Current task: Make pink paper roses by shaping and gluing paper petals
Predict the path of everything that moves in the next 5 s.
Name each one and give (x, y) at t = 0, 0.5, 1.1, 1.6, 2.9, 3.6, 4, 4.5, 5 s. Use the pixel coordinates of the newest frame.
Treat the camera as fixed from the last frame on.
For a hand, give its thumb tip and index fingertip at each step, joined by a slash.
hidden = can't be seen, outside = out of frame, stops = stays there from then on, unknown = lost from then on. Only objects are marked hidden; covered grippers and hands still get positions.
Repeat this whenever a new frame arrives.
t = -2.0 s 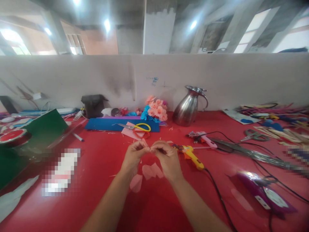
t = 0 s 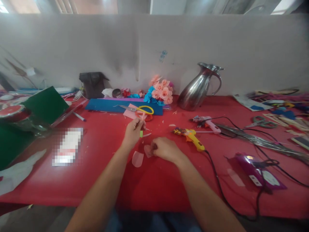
thin stem with pink paper bud: (141, 121) (140, 124) (141, 126) (141, 126) (143, 128) (146, 128) (147, 129) stops
yellow hot glue gun: (192, 137) (192, 137) (192, 137) (192, 137) (188, 133) (192, 131) (174, 136) (169, 138) (170, 136)
pink paper petal: (148, 150) (148, 149) (150, 150) (151, 150) (150, 138) stops
left hand: (144, 121)/(145, 126) (147, 129)/(145, 132) (150, 132)/(151, 131) (151, 133)/(151, 132) (147, 134)/(147, 135) (146, 136)/(147, 135) stops
right hand: (154, 152)/(153, 152) (154, 151)/(154, 150) (155, 150)/(154, 151) (157, 150)/(156, 152) (180, 135)/(182, 134) (187, 139)/(185, 135) (170, 141)/(169, 138) (166, 143)/(166, 140) (167, 140)/(166, 137)

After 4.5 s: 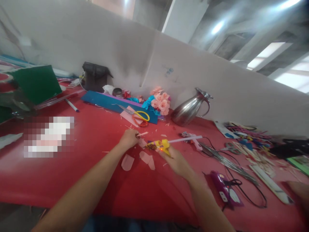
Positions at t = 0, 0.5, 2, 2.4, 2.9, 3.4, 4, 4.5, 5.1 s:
thin stem with pink paper bud: (142, 135) (142, 135) (145, 129) (152, 129) (151, 133) stops
yellow hot glue gun: (163, 146) (164, 144) (179, 147) stops
pink paper petal: (143, 144) (143, 143) (148, 140) (160, 129) (160, 129) (159, 129) (156, 129) stops
left hand: (139, 141)/(140, 140) (138, 142)/(139, 140) (147, 138)/(144, 135) (151, 131)/(151, 135) (153, 134)/(152, 136) (153, 133)/(151, 136) (152, 134)/(150, 133) (152, 132)/(149, 132) (152, 132)/(151, 130)
right hand: (159, 150)/(158, 148) (160, 148)/(159, 145) (150, 136)/(149, 142) (165, 128)/(163, 134) (164, 129)/(162, 133) (163, 130)/(160, 133) (161, 130)/(157, 133) (159, 133)/(156, 130) (154, 132)/(150, 130)

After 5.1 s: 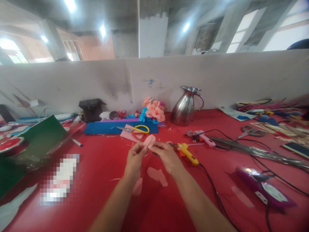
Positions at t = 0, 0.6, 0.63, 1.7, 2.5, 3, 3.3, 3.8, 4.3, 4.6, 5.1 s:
right hand: (149, 146)/(146, 145) (149, 147)/(147, 144) (149, 147)/(147, 144) (148, 146)/(147, 146) (149, 145)/(149, 147) (149, 146)/(150, 147) (148, 147)/(149, 148) (149, 147)/(150, 147) (149, 148)/(150, 147) (154, 143)/(150, 145) (154, 144)/(153, 144)

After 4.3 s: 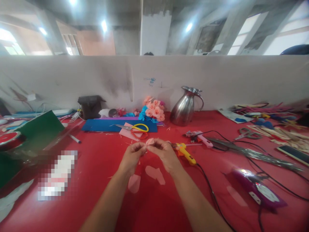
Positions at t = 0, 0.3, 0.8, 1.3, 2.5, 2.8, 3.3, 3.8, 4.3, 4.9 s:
thin stem with pink paper bud: (146, 146) (145, 145) (145, 143) (145, 143) (142, 142) (141, 142) (140, 143) (139, 143) (141, 144) (141, 141)
pink paper petal: (150, 142) (149, 141) (147, 139) (147, 137) (144, 140) (142, 141) (141, 142) (140, 143) (142, 141) (141, 138)
left hand: (148, 146)/(147, 148) (147, 145)/(147, 146) (146, 144)/(146, 145) (147, 145)/(146, 143) (141, 140)/(142, 143) (138, 139)/(140, 142) (138, 140)/(141, 144) (137, 138)/(140, 142) (145, 146)/(146, 145) (145, 145)/(146, 145)
right hand: (149, 147)/(149, 146) (154, 142)/(149, 143) (154, 142)/(153, 143) (148, 144)/(148, 145) (146, 145)/(145, 146) (145, 146)/(144, 146) (144, 147)/(143, 148) (144, 148)/(144, 149) (145, 147)/(144, 148) (148, 146)/(148, 145)

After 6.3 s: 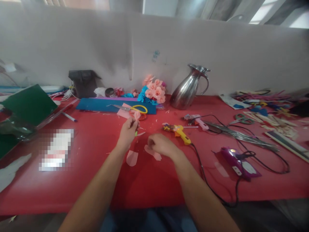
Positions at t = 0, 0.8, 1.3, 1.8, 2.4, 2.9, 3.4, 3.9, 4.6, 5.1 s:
thin stem with pink paper bud: (136, 118) (142, 130) (142, 129) (141, 129) (140, 130) (139, 128) (145, 137) (146, 131) stops
pink paper petal: (137, 115) (144, 127) (144, 126) (143, 127) (142, 128) (140, 126) (148, 136) (148, 129) stops
pink paper petal: (149, 149) (151, 144) (150, 143) (151, 143) (150, 142) (149, 138) (160, 131) (154, 137) (148, 140) (147, 140)
left hand: (139, 121)/(137, 126) (149, 135)/(148, 138) (150, 136)/(148, 139) (148, 140)/(148, 136) (146, 140)/(147, 136) (146, 137)/(146, 130) (147, 146)/(149, 143) (153, 135)/(152, 138) (145, 137)/(142, 139) (143, 136)/(142, 138)
right hand: (152, 146)/(151, 147) (152, 142)/(153, 143) (151, 141)/(153, 142) (151, 140)/(154, 141) (152, 139)/(154, 141) (149, 138)/(145, 138) (158, 130)/(156, 131) (153, 137)/(151, 134) (180, 135)/(181, 135) (173, 144)/(171, 135)

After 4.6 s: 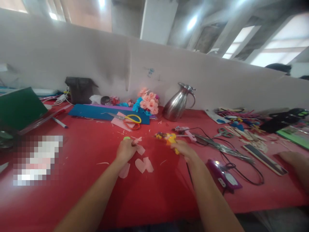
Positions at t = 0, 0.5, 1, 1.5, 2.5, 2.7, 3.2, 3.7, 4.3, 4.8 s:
thin stem with pink paper bud: (137, 141) (136, 140) (136, 140) (136, 140) (136, 140) (137, 140) (136, 140) (133, 136) (124, 133) (128, 133)
yellow hot glue gun: (171, 140) (165, 144) (159, 147) (158, 147) (161, 143) (159, 144) (159, 146) (169, 137) (174, 139) (174, 139)
pink paper petal: (139, 139) (138, 138) (138, 138) (139, 139) (139, 139) (139, 139) (139, 138) (134, 133) (123, 131) (127, 131)
pink paper petal: (141, 150) (139, 149) (139, 148) (139, 148) (139, 148) (139, 148) (139, 148) (139, 142) (136, 130) (139, 132)
left hand: (137, 146)/(134, 148) (135, 145)/(134, 147) (134, 146)/(133, 147) (134, 147)/(134, 148) (136, 147)/(134, 148) (136, 147)/(134, 148) (134, 147)/(134, 148) (136, 142)/(134, 143) (134, 132)/(130, 136) (139, 133)/(135, 134)
right hand: (170, 146)/(171, 145) (163, 153)/(162, 145) (159, 153)/(157, 145) (158, 151)/(157, 144) (160, 148)/(160, 143) (159, 149)/(159, 144) (158, 151)/(158, 145) (170, 139)/(171, 142) (140, 138)/(136, 134) (144, 137)/(141, 134)

